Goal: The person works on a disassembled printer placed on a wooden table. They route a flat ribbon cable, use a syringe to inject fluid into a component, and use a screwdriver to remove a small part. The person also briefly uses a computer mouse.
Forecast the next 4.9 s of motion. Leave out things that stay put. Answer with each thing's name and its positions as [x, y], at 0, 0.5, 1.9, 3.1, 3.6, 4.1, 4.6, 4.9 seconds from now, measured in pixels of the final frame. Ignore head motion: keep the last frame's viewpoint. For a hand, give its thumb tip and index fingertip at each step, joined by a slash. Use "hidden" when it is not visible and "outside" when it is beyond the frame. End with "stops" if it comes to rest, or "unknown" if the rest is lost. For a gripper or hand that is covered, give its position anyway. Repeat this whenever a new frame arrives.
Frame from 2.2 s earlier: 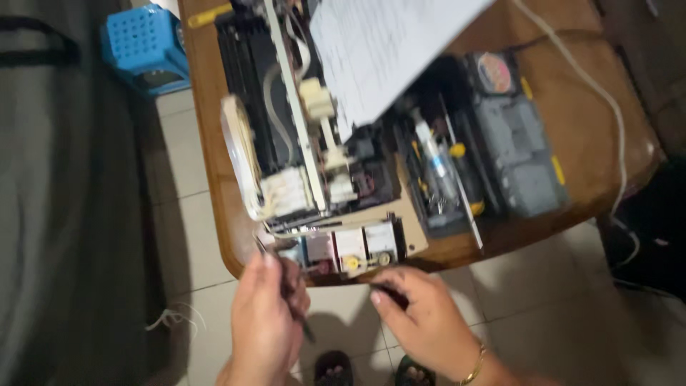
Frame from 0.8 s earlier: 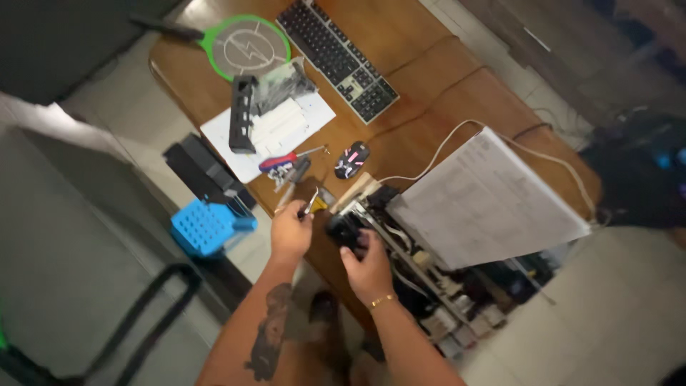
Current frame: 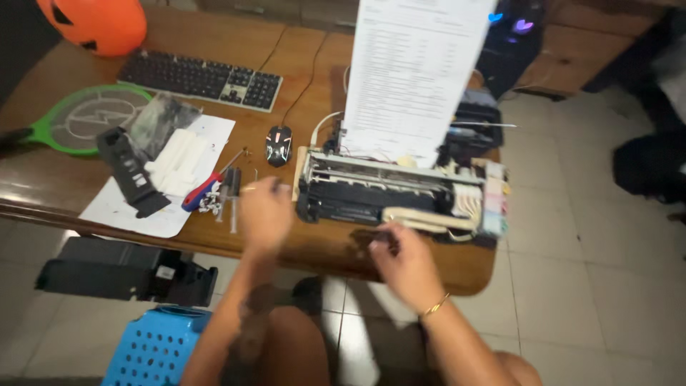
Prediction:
left hand: [286, 191]/[275, 185] [353, 242]/[342, 227] [326, 203]/[322, 191] [306, 192]/[312, 187] stops
right hand: [375, 247]/[379, 233] [417, 270]/[423, 253] [351, 225]/[358, 199] [328, 199]/[334, 160] [333, 196]/[333, 163] stops

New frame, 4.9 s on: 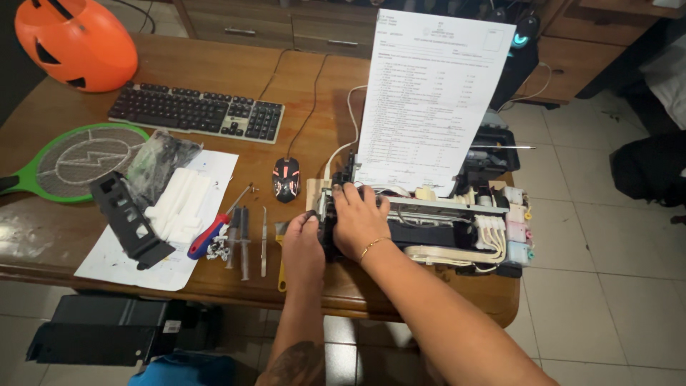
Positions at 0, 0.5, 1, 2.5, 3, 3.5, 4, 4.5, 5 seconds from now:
black computer mouse with LED lights: [286, 179] [279, 170] [285, 160] stops
left hand: [312, 217]/[318, 212] [245, 224]/[251, 217] [237, 214]/[241, 206] [239, 210]/[242, 203] [239, 209]/[244, 201] [240, 207]/[247, 200] [240, 212]/[245, 203] stops
right hand: [343, 219]/[338, 187] [262, 179]/[278, 161] [265, 170]/[279, 146] [270, 178]/[279, 157] [269, 178]/[279, 155] stops

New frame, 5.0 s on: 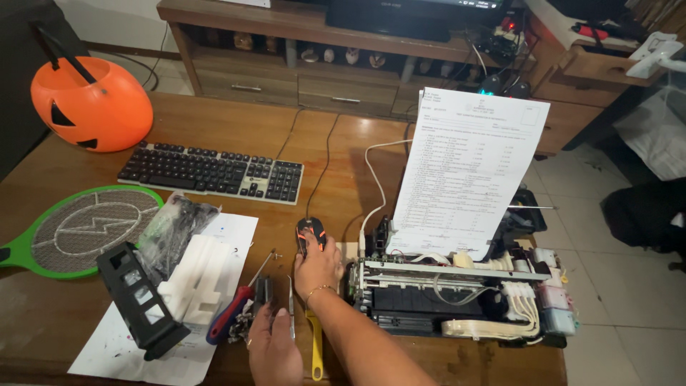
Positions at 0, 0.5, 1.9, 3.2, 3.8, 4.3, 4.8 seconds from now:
left hand: [282, 312]/[280, 298] [284, 310]/[278, 299] [280, 310]/[278, 295] [279, 311]/[277, 298] [284, 306]/[288, 293] [309, 311]/[302, 302] [322, 318]/[316, 311]
right hand: [297, 258]/[307, 232] [296, 260]/[307, 233] [298, 258]/[305, 235] [296, 257]/[304, 232] [293, 259]/[309, 231] outside outside

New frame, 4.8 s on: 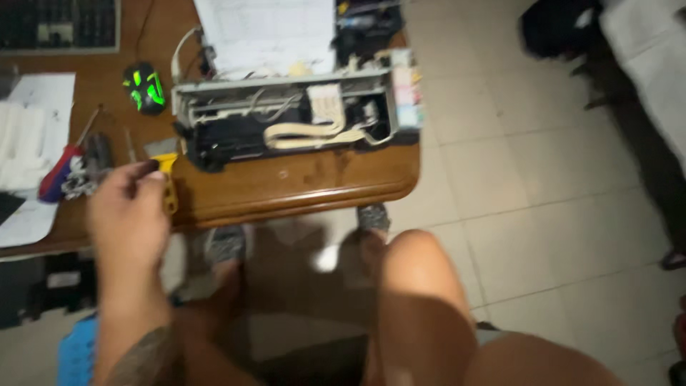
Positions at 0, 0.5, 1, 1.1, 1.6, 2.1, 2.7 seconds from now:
left hand: [163, 180]/[162, 175] [199, 207]/[190, 200] [178, 287]/[167, 271] [161, 297]/[149, 280] [229, 264]/[216, 243] [272, 196]/[262, 189] [302, 187]/[289, 165]
right hand: [367, 275]/[362, 255] [345, 155]/[339, 152] [349, 227]/[350, 217] [347, 244]/[354, 225] [388, 236]/[394, 223] [435, 137]/[451, 127] [434, 137]/[450, 124]

